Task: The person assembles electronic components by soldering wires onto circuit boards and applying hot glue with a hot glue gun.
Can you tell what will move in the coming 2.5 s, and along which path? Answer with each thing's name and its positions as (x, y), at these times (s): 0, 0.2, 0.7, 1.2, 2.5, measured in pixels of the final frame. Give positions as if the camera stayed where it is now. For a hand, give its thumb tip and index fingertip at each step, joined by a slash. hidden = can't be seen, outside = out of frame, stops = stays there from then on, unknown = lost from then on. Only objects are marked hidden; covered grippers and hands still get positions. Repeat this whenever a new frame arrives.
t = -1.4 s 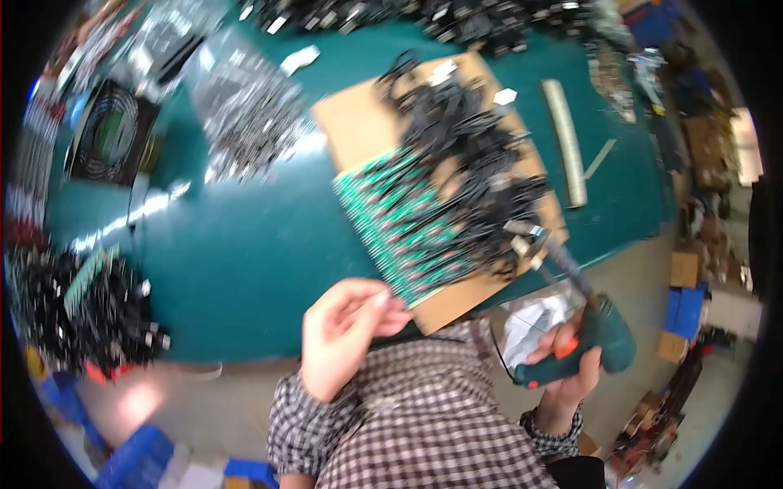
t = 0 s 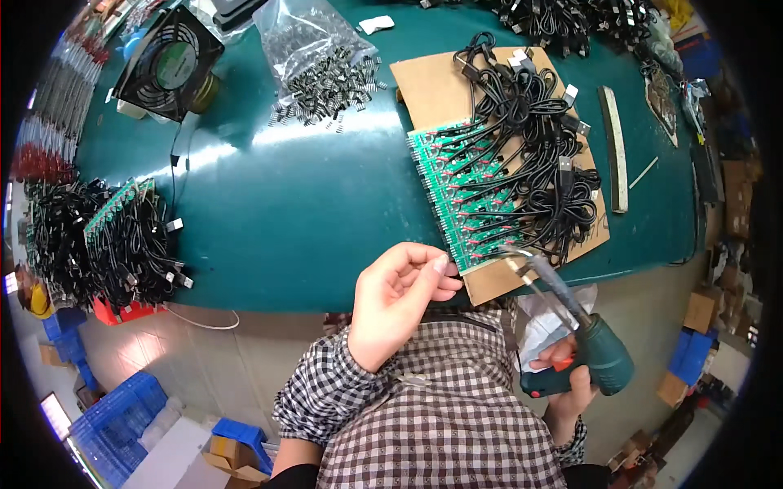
green soldering gun: (592, 341) (581, 349) (572, 341) stops
right hand: (586, 370)/(570, 335) (567, 381)/(549, 352) (557, 373)/(538, 352) (555, 374)/(537, 357) (552, 373)/(544, 348)

